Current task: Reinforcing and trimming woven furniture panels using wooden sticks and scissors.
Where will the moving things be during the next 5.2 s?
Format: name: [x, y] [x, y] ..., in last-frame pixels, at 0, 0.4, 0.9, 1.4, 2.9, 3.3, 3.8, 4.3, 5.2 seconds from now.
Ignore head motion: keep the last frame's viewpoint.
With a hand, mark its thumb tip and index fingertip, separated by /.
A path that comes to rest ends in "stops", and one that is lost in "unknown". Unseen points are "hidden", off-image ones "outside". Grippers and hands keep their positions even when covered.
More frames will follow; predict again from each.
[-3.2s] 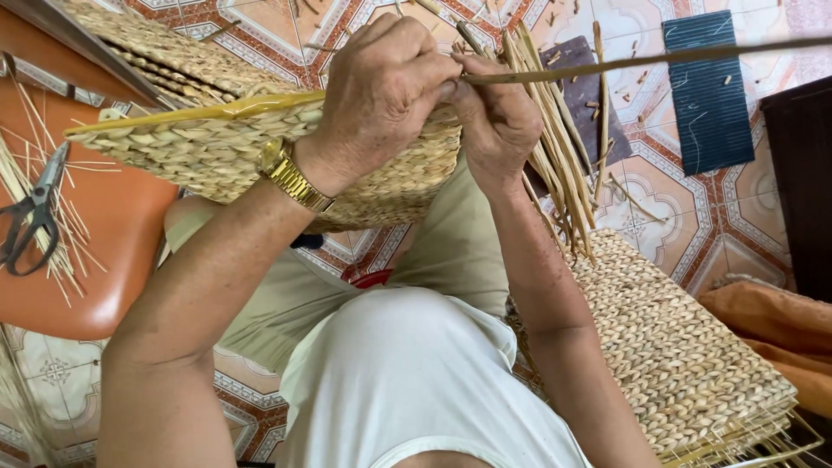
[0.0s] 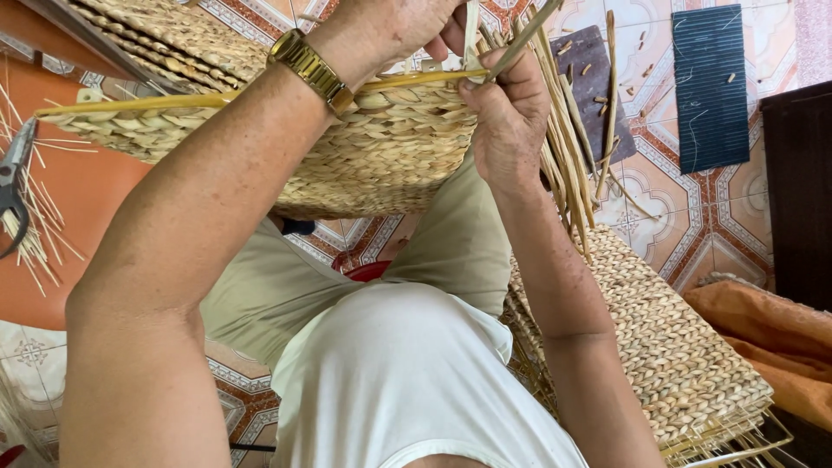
woven panel with yellow rim: [331, 149] [330, 152] [331, 155] [274, 150] [296, 158] stops
long flat fiber strip: [530, 31] [529, 37] [553, 44] [515, 36] [477, 138] [468, 139] [463, 154] [454, 139] [451, 146]
right hand: [476, 84]/[487, 62] [478, 85]/[493, 57] [470, 91]/[488, 51] [472, 91]/[465, 72] [519, 90]/[518, 80] [506, 99]/[506, 87] [501, 96]/[490, 98] [500, 90]/[491, 88] [492, 88]/[492, 95]

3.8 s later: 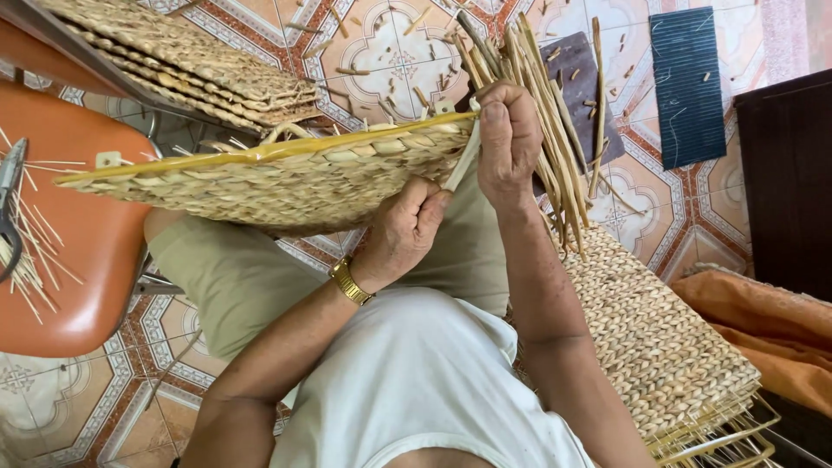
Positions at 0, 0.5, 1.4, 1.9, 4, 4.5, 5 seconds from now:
woven panel with yellow rim: [293, 182] [296, 174] [294, 180] [295, 180] [316, 168] [314, 170] [321, 168]
long flat fiber strip: [462, 165] [452, 151] [449, 157] [447, 165] [476, 43] [474, 45] [483, 42]
left hand: [445, 198]/[435, 201] [427, 190]/[417, 172] [429, 201]/[423, 190] [421, 212]/[419, 202] unknown
right hand: [498, 108]/[487, 109] [498, 104]/[489, 101] [489, 100]/[489, 107] [475, 112]/[484, 110] [454, 100]/[470, 96] [453, 102]/[469, 98] [475, 96]/[469, 89]

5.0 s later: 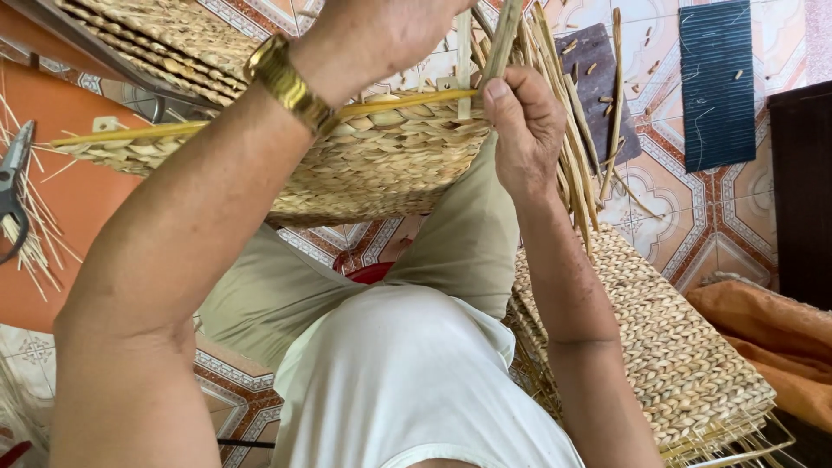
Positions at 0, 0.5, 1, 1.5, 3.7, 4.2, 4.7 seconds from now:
woven panel with yellow rim: [331, 162] [283, 161] [285, 161] [290, 166] [301, 173] [314, 172] [335, 167]
long flat fiber strip: [502, 39] [484, 35] [413, 237] [459, 217] [498, 43] [531, 46] [565, 43]
left hand: [470, 3]/[446, 13] [473, 151]/[475, 152] [437, 181]/[453, 159] [478, 174]/[489, 159] unknown
right hand: [491, 95]/[485, 87] [495, 78]/[480, 88] [518, 90]/[501, 80] [501, 99]/[495, 85] [460, 115]/[470, 103] [465, 115]/[475, 102] [464, 113]/[488, 108]

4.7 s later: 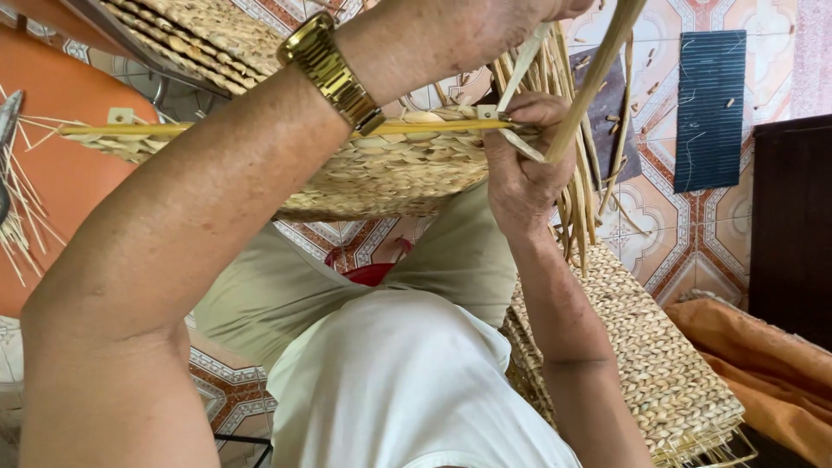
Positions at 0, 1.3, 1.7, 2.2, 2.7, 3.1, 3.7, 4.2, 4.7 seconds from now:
woven panel with yellow rim: [351, 166] [341, 174] [339, 174] [345, 173] [342, 177] [297, 171] [302, 172] [294, 178] [293, 180]
long flat fiber strip: [598, 65] [614, 62] [608, 60] [610, 50] [599, 51] [570, 56] [491, 175] [441, 297] [526, 326]
left hand: [574, 6]/[565, 15] [560, 51]/[553, 43] [552, 57]/[543, 47] [546, 68]/[527, 65] [532, 87]/[510, 51] [467, 151]/[467, 127] [489, 281]/[472, 278] [435, 216]/[454, 198] [457, 221]/[454, 218]
right hand: [487, 123]/[512, 121] [486, 125]/[524, 117] [484, 125]/[522, 117] [487, 123]/[525, 107] [487, 123]/[504, 121] [486, 132]/[489, 119] [503, 116]/[494, 114] [528, 134]/[517, 116] [502, 131]/[497, 129]

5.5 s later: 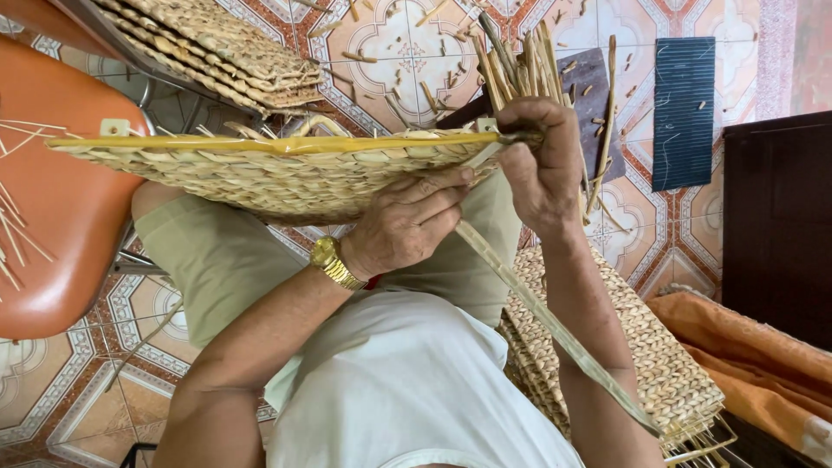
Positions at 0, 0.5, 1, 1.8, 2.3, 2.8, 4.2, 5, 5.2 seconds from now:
woven panel with yellow rim: [293, 175] [304, 181] [304, 180] [357, 156] [372, 148] [314, 172] [343, 143] [312, 165] [309, 164]
long flat fiber strip: [533, 306] [529, 301] [526, 303] [484, 226] [494, 221] [462, 285] [480, 282] [463, 288] [460, 282]
dark-handled scissors: outside outside outside outside outside [22, 334] [500, 141] outside outside
left hand: [458, 212]/[454, 211] [453, 212]/[448, 212] [453, 220]/[450, 217] outside outside [46, 323]/[12, 280] [375, 195]/[385, 153] outside [110, 204]/[83, 200]
right hand: [505, 134]/[515, 122] [501, 146]/[516, 126] [509, 130]/[511, 122] [550, 114]/[543, 109] [568, 116]/[559, 104] [513, 136]/[535, 115] [514, 134]/[548, 109] [512, 122]/[507, 122] [511, 124]/[506, 120]

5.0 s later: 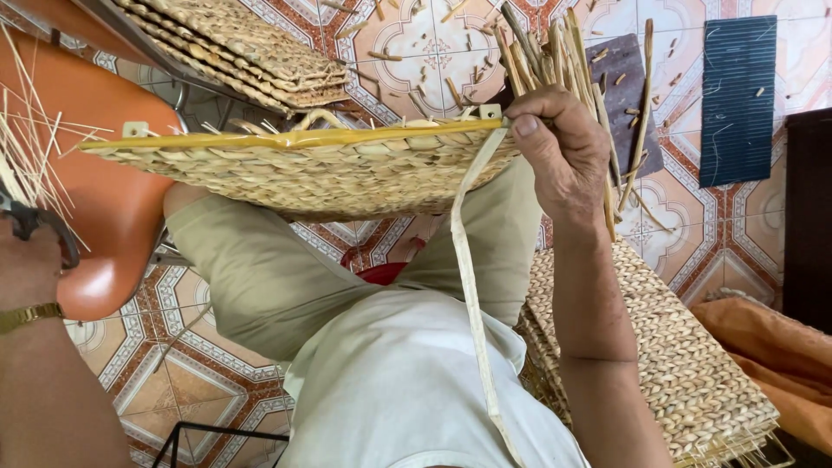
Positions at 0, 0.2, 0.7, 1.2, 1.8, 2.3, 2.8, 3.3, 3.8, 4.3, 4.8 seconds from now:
woven panel with yellow rim: [318, 169] [316, 167] [318, 167] [392, 192] [346, 160] [344, 159] [356, 166] [383, 155] [383, 160] [380, 154] [264, 119]
long flat fiber strip: [471, 292] [467, 286] [473, 276] [494, 117] [479, 128] [480, 129] [486, 167] [562, 82] [564, 90] [691, 84] [746, 78]
dark-handled scissors: [23, 217] [16, 221] [47, 248] [47, 248] hidden hidden hidden hidden hidden hidden hidden
left hand: [40, 227]/[39, 228] [137, 207]/[114, 204] [491, 147]/[502, 129] [470, 82]/[493, 60] [466, 112]/[459, 120] [465, 116]/[458, 108] [473, 170]/[468, 164] [530, 116]/[511, 104] [533, 147]/[529, 124] [524, 124]/[519, 129] [571, 112]/[556, 101]
right hand: [522, 120]/[517, 120] [521, 122]/[516, 119] [506, 123]/[501, 124] [494, 139]/[503, 135] [486, 154]/[521, 138] [496, 156]/[524, 147] [504, 179]/[535, 171] [579, 117]/[529, 98] [556, 109]/[535, 70] [611, 119]/[615, 114] [618, 117]/[689, 63]

